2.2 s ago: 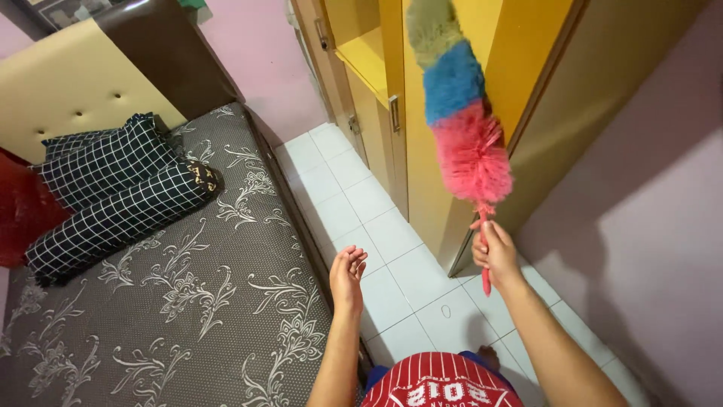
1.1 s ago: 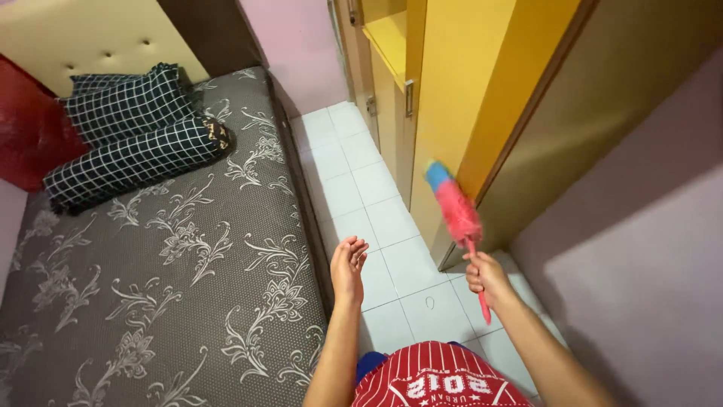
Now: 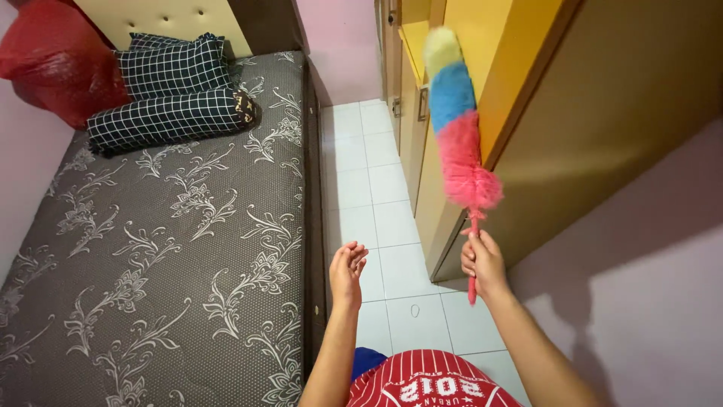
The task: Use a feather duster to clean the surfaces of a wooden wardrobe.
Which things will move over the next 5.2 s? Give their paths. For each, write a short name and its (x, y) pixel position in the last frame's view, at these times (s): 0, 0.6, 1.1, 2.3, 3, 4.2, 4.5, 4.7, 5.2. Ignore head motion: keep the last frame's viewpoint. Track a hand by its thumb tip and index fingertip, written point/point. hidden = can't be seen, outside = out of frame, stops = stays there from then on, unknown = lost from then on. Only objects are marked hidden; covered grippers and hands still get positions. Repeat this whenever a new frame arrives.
multicolored feather duster: (461, 149) (458, 158) (443, 228) (461, 160) (457, 168) (459, 185) (461, 178) (458, 234) (458, 156)
left hand: (346, 249)/(355, 243) (339, 239)/(348, 234) (320, 224)/(331, 221) (318, 221)/(329, 219) (321, 234)/(332, 231) (364, 245)/(373, 241) (362, 243)/(371, 238) (356, 239)/(365, 235) (341, 228)/(351, 225)
right hand: (472, 235)/(464, 236) (464, 236)/(455, 236) (442, 264)/(435, 263) (443, 248)/(434, 246) (454, 244)/(445, 244) (468, 247)/(460, 249) (471, 252)/(462, 254) (464, 266)/(458, 268) (458, 243)/(451, 243)

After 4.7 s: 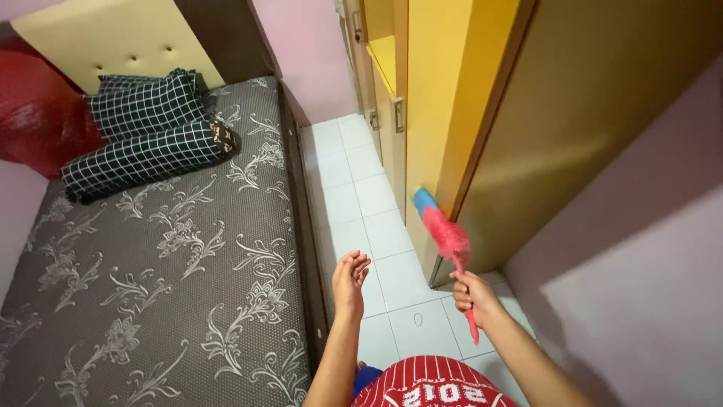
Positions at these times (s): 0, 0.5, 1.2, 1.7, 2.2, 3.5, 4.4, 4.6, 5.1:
multicolored feather duster: (448, 240) (437, 165) (441, 150) (422, 206) (423, 224) (453, 152) (447, 183) (442, 236) (439, 143)
left hand: (349, 258)/(357, 253) (333, 249)/(342, 245) (311, 246)/(321, 241) (297, 245)/(308, 241) (301, 250)/(312, 246) (342, 265)/(351, 259) (355, 257)/(365, 251) (345, 250)/(355, 245) (333, 233)/(343, 229)
right hand: (458, 271)/(453, 273) (450, 249)/(443, 250) (436, 244)/(430, 243) (419, 263)/(417, 265) (426, 274)/(420, 276) (466, 253)/(457, 252) (468, 257)/(458, 261) (454, 277)/(448, 280) (445, 234)/(438, 235)

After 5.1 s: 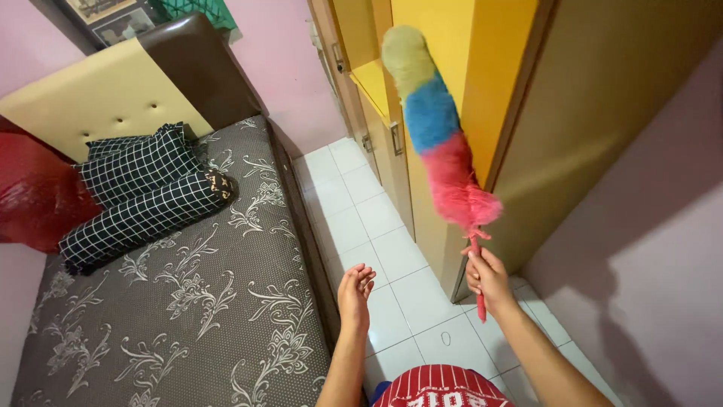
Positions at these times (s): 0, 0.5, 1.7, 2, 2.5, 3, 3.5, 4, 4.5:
multicolored feather duster: (448, 164) (446, 245) (451, 158) (446, 223) (453, 182) (471, 254) (454, 199) (444, 247) (457, 177)
left hand: (354, 272)/(363, 266) (333, 267)/(342, 261) (344, 273)/(353, 267) (352, 276)/(360, 269) (383, 283)/(391, 276) (392, 294)/(399, 287) (373, 301)/(381, 294) (343, 281)/(352, 275) (338, 271)/(348, 266)
right hand: (472, 257)/(464, 257) (456, 278)/(454, 282) (468, 254)/(458, 259) (474, 276)/(468, 283) (494, 267)/(488, 271) (499, 296)/(496, 300) (485, 274)/(479, 277) (460, 280)/(456, 284) (468, 257)/(460, 261)

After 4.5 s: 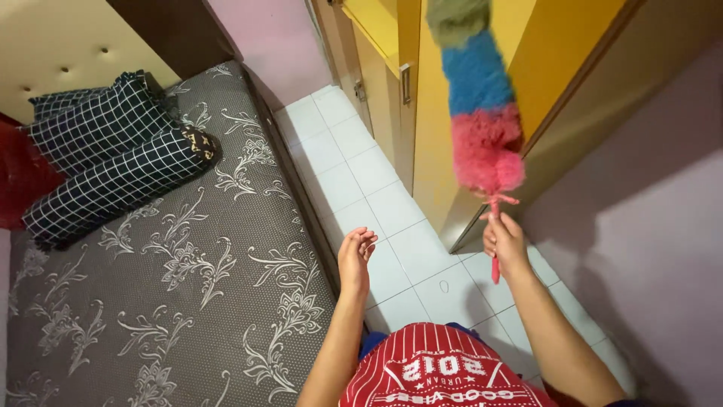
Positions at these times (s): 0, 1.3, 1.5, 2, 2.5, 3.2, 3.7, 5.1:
multicolored feather duster: (485, 129) (469, 179) (475, 129) (485, 192) (488, 211) (459, 183) (480, 122) (482, 164)
left hand: (355, 235)/(365, 230) (379, 242)/(387, 235) (390, 243)/(398, 236) (415, 247)/(422, 238) (418, 248)/(425, 241) (364, 245)/(373, 238) (349, 251)/(358, 245) (380, 262)/(388, 253)
right hand: (494, 215)/(485, 219) (487, 237)/(483, 242) (499, 222)/(492, 227) (511, 241)/(512, 247) (511, 243)/(511, 252) (479, 233)/(472, 238) (479, 223)/(470, 223) (507, 235)/(501, 236)

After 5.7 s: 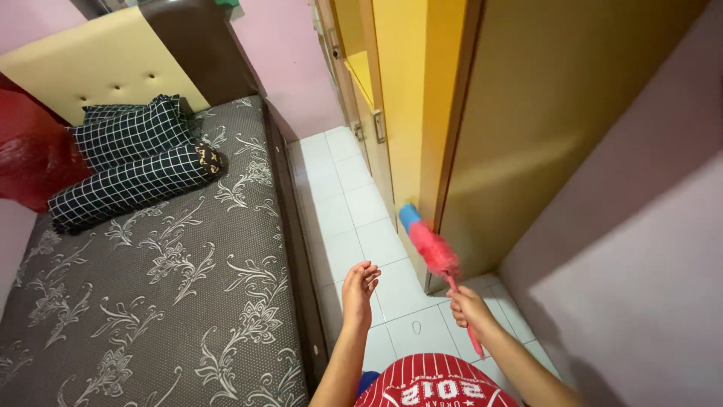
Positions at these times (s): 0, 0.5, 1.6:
multicolored feather duster: (436, 256) (427, 211) (414, 199)
left hand: (359, 269)/(369, 264) (367, 270)/(375, 265) (319, 260)/(329, 256)
right hand: (452, 292)/(449, 296) (456, 270)/(451, 278) (428, 258)/(421, 264)

